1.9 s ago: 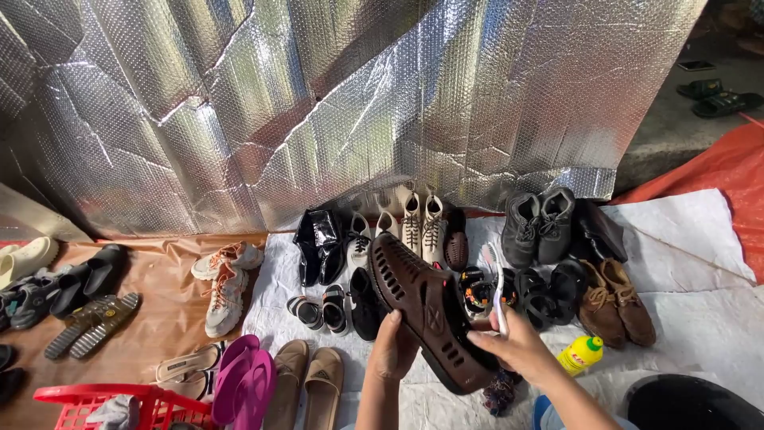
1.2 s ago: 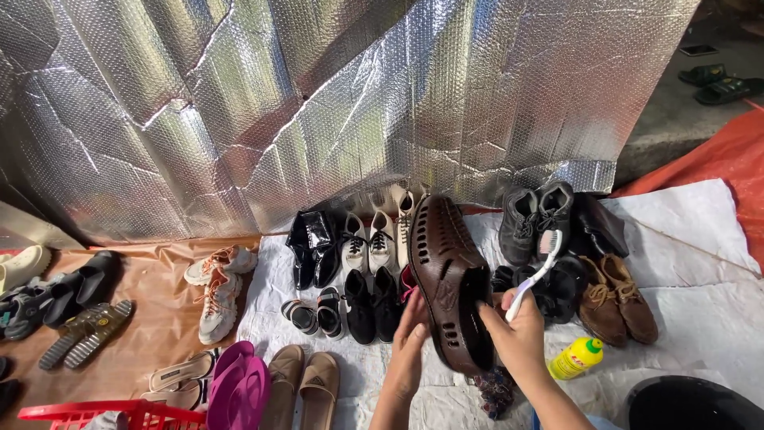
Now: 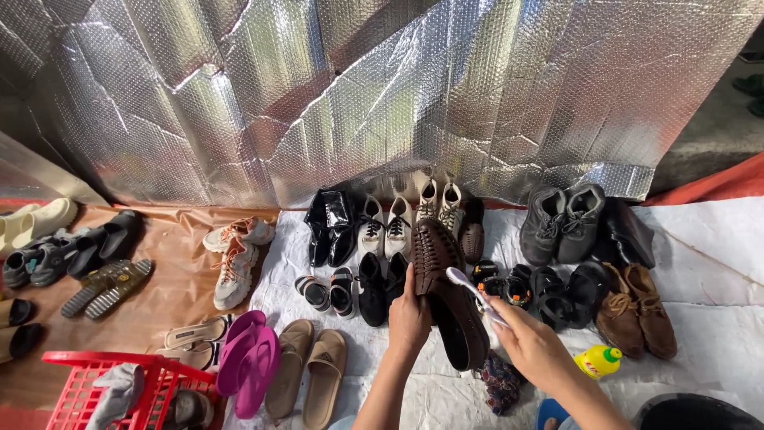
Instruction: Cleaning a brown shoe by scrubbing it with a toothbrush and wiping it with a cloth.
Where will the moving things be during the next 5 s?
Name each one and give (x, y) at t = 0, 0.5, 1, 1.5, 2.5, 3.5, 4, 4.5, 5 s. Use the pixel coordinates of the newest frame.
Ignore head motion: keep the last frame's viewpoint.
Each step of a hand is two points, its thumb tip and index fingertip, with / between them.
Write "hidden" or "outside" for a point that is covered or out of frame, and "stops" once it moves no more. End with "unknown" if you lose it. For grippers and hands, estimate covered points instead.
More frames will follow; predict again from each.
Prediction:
brown perforated shoe: (449, 294) (438, 294) (402, 297) (435, 339) (441, 345) (397, 292) (444, 331) (427, 304) (399, 287)
white and purple toothbrush: (477, 295) (442, 296) (464, 286) (463, 280) (492, 275) (446, 343) (456, 312) (452, 327) (466, 335)
left hand: (420, 295)/(409, 263) (406, 284)/(404, 260) (373, 296)/(383, 317) (416, 315)/(419, 332) (430, 332)/(432, 342) (375, 300)/(377, 305) (426, 312)/(426, 331) (402, 303)/(410, 316) (379, 298)/(392, 309)
right hand: (498, 329)/(489, 299) (476, 323)/(454, 294) (492, 316)/(479, 288) (493, 311)/(479, 287) (513, 310)/(508, 282) (481, 361)/(465, 338) (485, 336)/(479, 312) (482, 346)/(477, 330) (497, 351)/(490, 334)

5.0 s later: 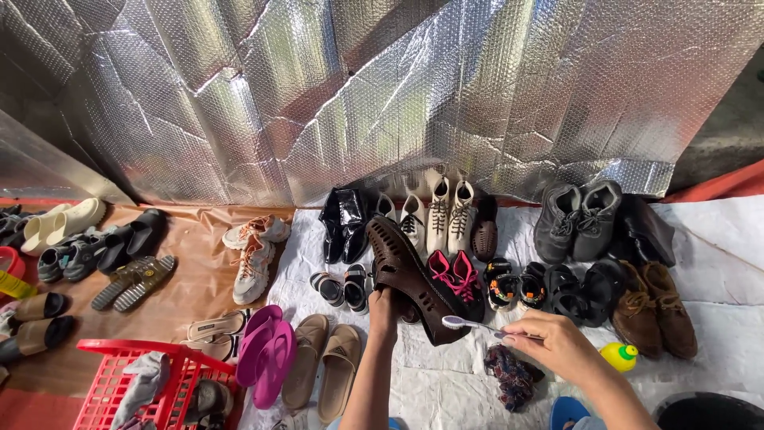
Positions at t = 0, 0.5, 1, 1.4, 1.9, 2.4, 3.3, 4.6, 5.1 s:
brown perforated shoe: (412, 281) (443, 323) (427, 298) (409, 286) (468, 323) (447, 295) (431, 285) (451, 284) (434, 289)
white and purple toothbrush: (479, 327) (477, 299) (466, 312) (476, 334) (530, 275) (495, 314) (469, 306) (490, 264) (496, 263)
left hand: (393, 292)/(405, 302) (433, 312)/(429, 320) (427, 309)/(426, 315) (409, 291)/(405, 300) (449, 314)/(451, 323) (432, 305)/(440, 297) (388, 280)/(417, 264) (437, 288)/(433, 294) (452, 302)/(447, 320)
right hand: (510, 343)/(503, 327) (504, 319)/(502, 307) (495, 334)/(485, 325) (506, 350)/(499, 335) (526, 297)/(523, 293) (488, 342)/(478, 300) (447, 349)/(470, 298) (500, 310)/(502, 278) (509, 308)/(509, 275)

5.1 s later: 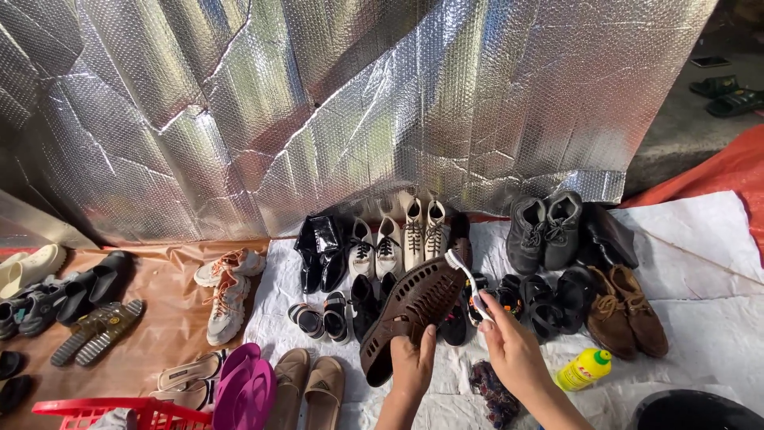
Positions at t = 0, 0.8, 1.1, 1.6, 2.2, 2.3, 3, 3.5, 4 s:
brown perforated shoe: (412, 313) (401, 323) (403, 331) (421, 338) (435, 357) (438, 358) (442, 320) (447, 348) (467, 362)
white and purple toothbrush: (470, 282) (428, 323) (441, 308) (476, 311) (441, 338) (437, 340) (468, 308) (463, 343) (494, 295)
left hand: (431, 325)/(427, 344) (437, 336)/(439, 330) (438, 343)/(448, 332) (452, 355)/(464, 329) (474, 384)/(477, 379) (479, 388)/(487, 381) (468, 360)/(470, 357) (443, 335)/(440, 323) (471, 362)/(470, 356)
right hand: (486, 326)/(483, 293) (457, 365)/(442, 329) (468, 351)/(454, 316) (464, 362)/(477, 338) (452, 375)/(466, 358) (459, 375)/(458, 337) (451, 343)/(476, 335) (494, 361)/(488, 339) (524, 323)/(513, 302)

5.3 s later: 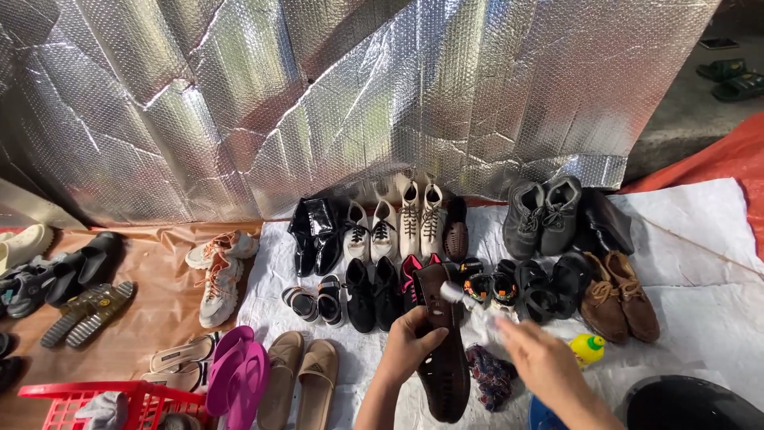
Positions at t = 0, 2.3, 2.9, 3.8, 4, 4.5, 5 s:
brown perforated shoe: (442, 344) (450, 328) (422, 304) (404, 308) stops
white and purple toothbrush: (474, 308) (686, 332) (445, 308) (436, 316) (434, 302) (459, 294) (427, 321)
left hand: (445, 332)/(445, 323) (456, 324)/(431, 346) (450, 315)/(431, 337) (436, 328)/(445, 332) (442, 330)/(450, 331) (432, 323)/(439, 331) (427, 320)/(427, 324)
right hand: (505, 344)/(494, 317) (702, 381)/(708, 362) (476, 359)/(464, 328) (497, 360)/(458, 328) (502, 344)/(457, 311) (500, 339)/(482, 310) (482, 365)/(455, 336)

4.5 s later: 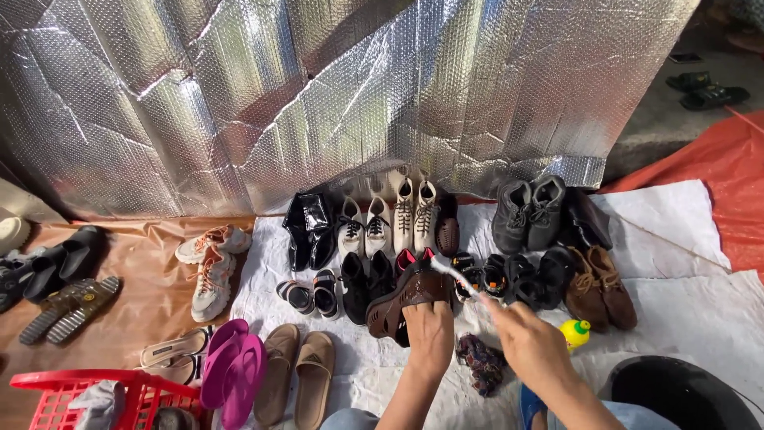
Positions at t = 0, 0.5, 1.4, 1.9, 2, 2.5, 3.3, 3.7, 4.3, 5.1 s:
brown perforated shoe: (407, 296) (406, 300) (437, 307) (434, 325) (429, 318) (415, 323) (420, 305) (421, 308) (403, 294) (394, 289)
white and purple toothbrush: (461, 281) (431, 306) (463, 312) (464, 331) (466, 345) (443, 329) (503, 313) (517, 267) (480, 277) (445, 282)
left hand: (432, 311)/(440, 317) (429, 307)/(428, 311) (434, 300)/(414, 319) (425, 292)/(427, 299) (412, 286)/(421, 285) (385, 281)/(389, 285) (399, 288)/(397, 276) (417, 308)/(426, 300) (408, 296)/(416, 293) (360, 295)/(394, 270)
right hand: (499, 322)/(483, 295) (483, 347)/(458, 319) (475, 351)/(472, 323) (484, 375)/(480, 349) (487, 391)/(483, 364) (471, 366)/(462, 342) (480, 343)/(490, 348) (496, 309)/(508, 304) (480, 320)/(487, 291) (456, 330)/(460, 297)

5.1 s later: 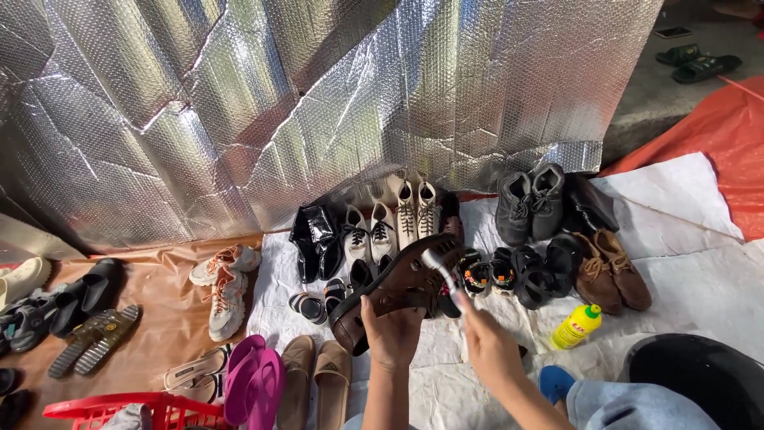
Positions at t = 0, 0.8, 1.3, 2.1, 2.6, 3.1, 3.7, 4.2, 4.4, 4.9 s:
brown perforated shoe: (396, 287) (404, 282) (408, 282) (414, 283) (445, 296) (456, 295) (438, 287) (428, 298) (424, 295) (419, 290)
white and purple toothbrush: (446, 276) (484, 260) (470, 265) (484, 277) (526, 251) (521, 239) (461, 272) (459, 265) (457, 248) (445, 252)
left hand: (363, 296)/(395, 269) (363, 295)/(391, 277) (362, 295)/(395, 277) (355, 296)/(403, 284) (384, 291)/(441, 301) (452, 308)/(463, 307) (413, 293)/(434, 277) (397, 292)/(416, 281) (390, 289)/(414, 281) (380, 275)/(403, 265)
right hand: (462, 322)/(462, 289) (489, 306)/(491, 276) (474, 317)/(478, 285) (484, 326)/(489, 297) (495, 293)/(509, 262) (497, 279)/(520, 251) (486, 309)/(480, 281) (486, 276)/(493, 315) (489, 280)/(475, 257) (470, 277)/(458, 259)

